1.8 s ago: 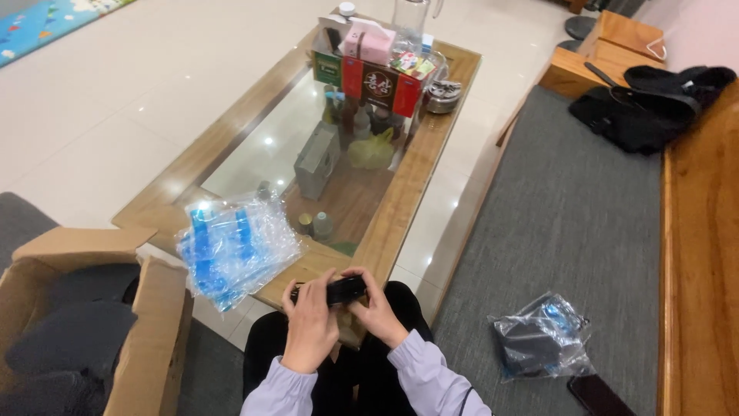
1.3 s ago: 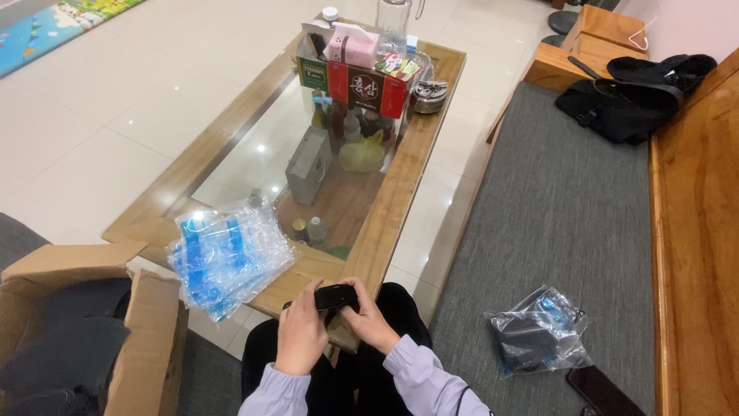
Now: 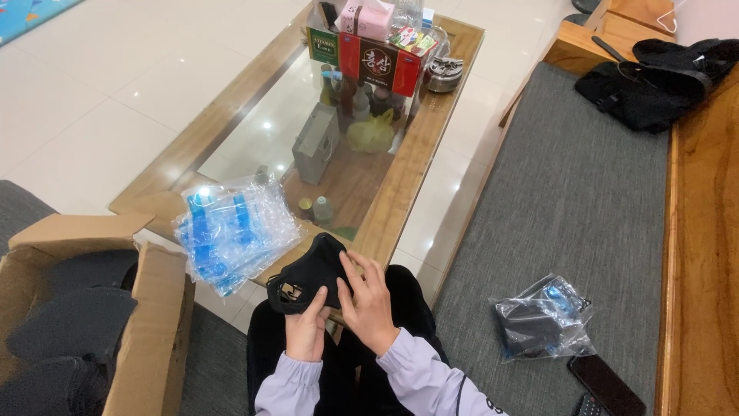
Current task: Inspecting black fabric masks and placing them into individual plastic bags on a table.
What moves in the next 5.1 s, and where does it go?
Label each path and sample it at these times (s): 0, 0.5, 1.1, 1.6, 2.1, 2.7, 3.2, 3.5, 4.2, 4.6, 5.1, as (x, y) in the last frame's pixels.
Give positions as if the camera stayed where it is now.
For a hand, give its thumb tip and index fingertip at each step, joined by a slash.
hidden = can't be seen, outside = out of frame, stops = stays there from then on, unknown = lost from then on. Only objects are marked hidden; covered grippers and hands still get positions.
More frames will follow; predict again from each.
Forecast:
black fabric mask: hidden (321, 282) (363, 246) (362, 245) (363, 243) (366, 245) (366, 245) (366, 245) hidden hidden hidden
black fabric mask: hidden hidden hidden hidden hidden hidden (312, 279) (314, 276) (364, 247) stops
right hand: (340, 280)/(342, 253) (343, 276)/(342, 269) (377, 250)/(383, 240) (376, 250)/(380, 238) (372, 252)/(369, 242) (336, 284)/(339, 256) (336, 282)/(335, 277) (338, 279)/(337, 275) (379, 256)/(386, 242) stops

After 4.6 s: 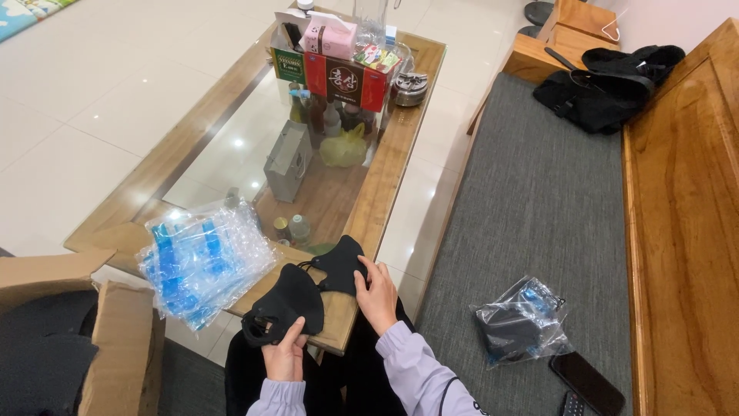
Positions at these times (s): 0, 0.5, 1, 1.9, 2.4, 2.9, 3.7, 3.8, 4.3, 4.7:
black fabric mask: hidden hidden hidden (294, 300) (339, 265) stops
right hand: (357, 271)/(358, 258) (359, 270)/(361, 255) (312, 307)/(315, 279) (321, 296)/(323, 292) (357, 271)/(362, 260) (356, 271)/(360, 255) (350, 274)/(351, 257) (339, 281)/(337, 264) (315, 307)/(314, 280) (309, 313)/(306, 292)

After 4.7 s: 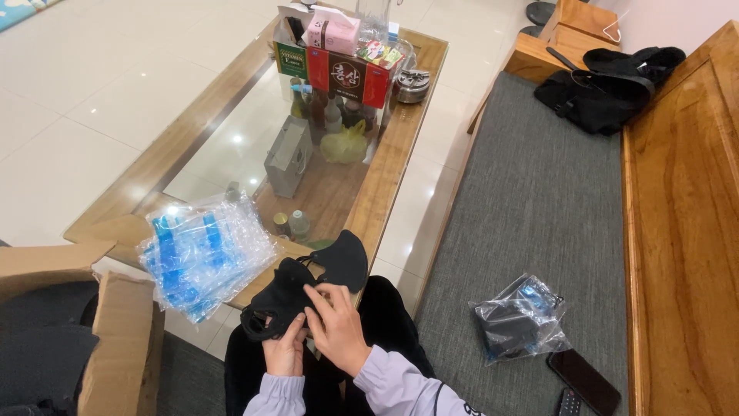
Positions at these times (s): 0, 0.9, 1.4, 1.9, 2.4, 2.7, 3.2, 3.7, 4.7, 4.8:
black fabric mask: (286, 296) (289, 304) (340, 259) (339, 259) (339, 259) (339, 259) (344, 256) (344, 256) hidden hidden
right hand: (309, 307)/(306, 286) (320, 295)/(321, 289) (358, 265)/(362, 255) (357, 267)/(358, 251) (357, 267)/(359, 250) (357, 266)/(359, 250) (332, 286)/(331, 270) (310, 312)/(315, 281) (344, 270)/(348, 273) (352, 264)/(354, 268)

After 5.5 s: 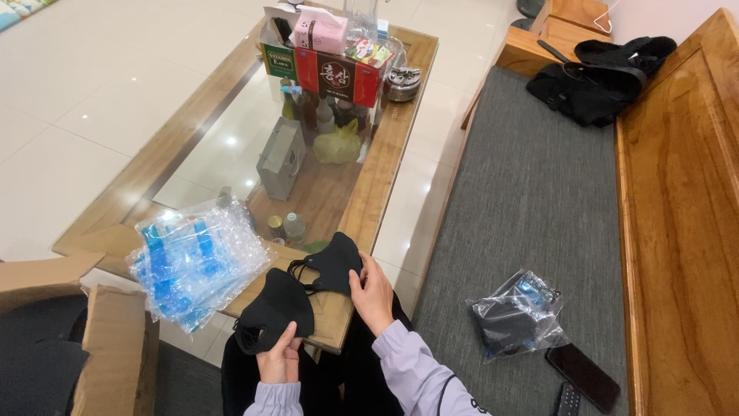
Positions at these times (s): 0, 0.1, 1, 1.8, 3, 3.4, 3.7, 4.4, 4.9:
black fabric mask: hidden hidden hidden (280, 305) (334, 263) stops
right hand: (353, 272)/(359, 253) (353, 273)/(358, 251) (308, 308)/(310, 282) (308, 309)/(309, 304) (355, 268)/(358, 257) (342, 278)/(347, 261) (342, 278)/(347, 261) (304, 312)/(308, 283) (301, 315)/(304, 305)

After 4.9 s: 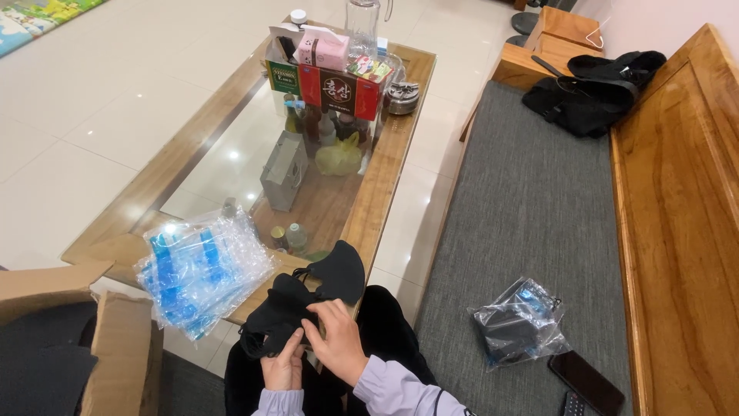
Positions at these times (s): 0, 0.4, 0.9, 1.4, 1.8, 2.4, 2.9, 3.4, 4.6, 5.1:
black fabric mask: (285, 312) (285, 311) (335, 271) (335, 271) (336, 272) (339, 271) (339, 271) hidden hidden hidden
black fabric mask: hidden hidden hidden hidden hidden hidden (283, 311) (312, 284) (336, 271) (340, 268)
right hand: (305, 320)/(308, 311) (311, 312)/(312, 306) (352, 278)/(356, 272) (351, 281)/(355, 264) (351, 281)/(354, 265) (307, 321)/(308, 292) (307, 315)/(308, 310) (335, 286)/(338, 287) (353, 279)/(356, 263) (319, 303)/(320, 282)

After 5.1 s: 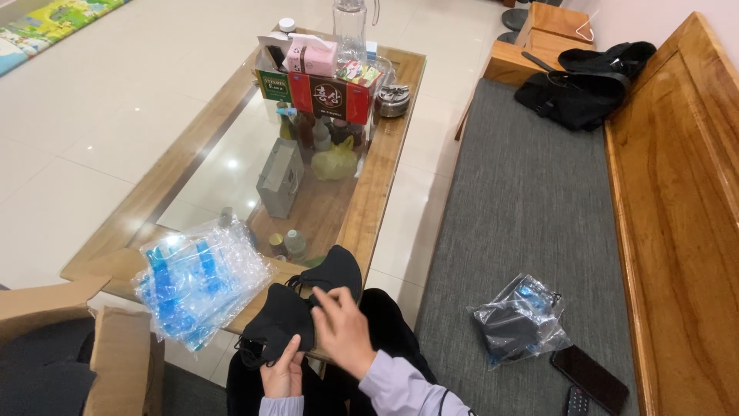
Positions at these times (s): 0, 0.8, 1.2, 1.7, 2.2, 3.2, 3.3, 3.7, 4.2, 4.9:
black fabric mask: hidden (281, 318) (315, 280) (330, 277) (330, 277) (335, 275) (335, 275) (335, 275) hidden hidden
black fabric mask: hidden hidden hidden hidden hidden (279, 318) (280, 317) (288, 313) (328, 278) (329, 279)
right hand: (315, 310)/(316, 289) (304, 323)/(303, 315) (337, 285)/(340, 283) (349, 282)/(355, 267) (348, 284)/(350, 266) (299, 330)/(297, 312) (298, 328)/(299, 315) (314, 309)/(313, 306) (346, 286)/(348, 275) (347, 287)/(350, 268)

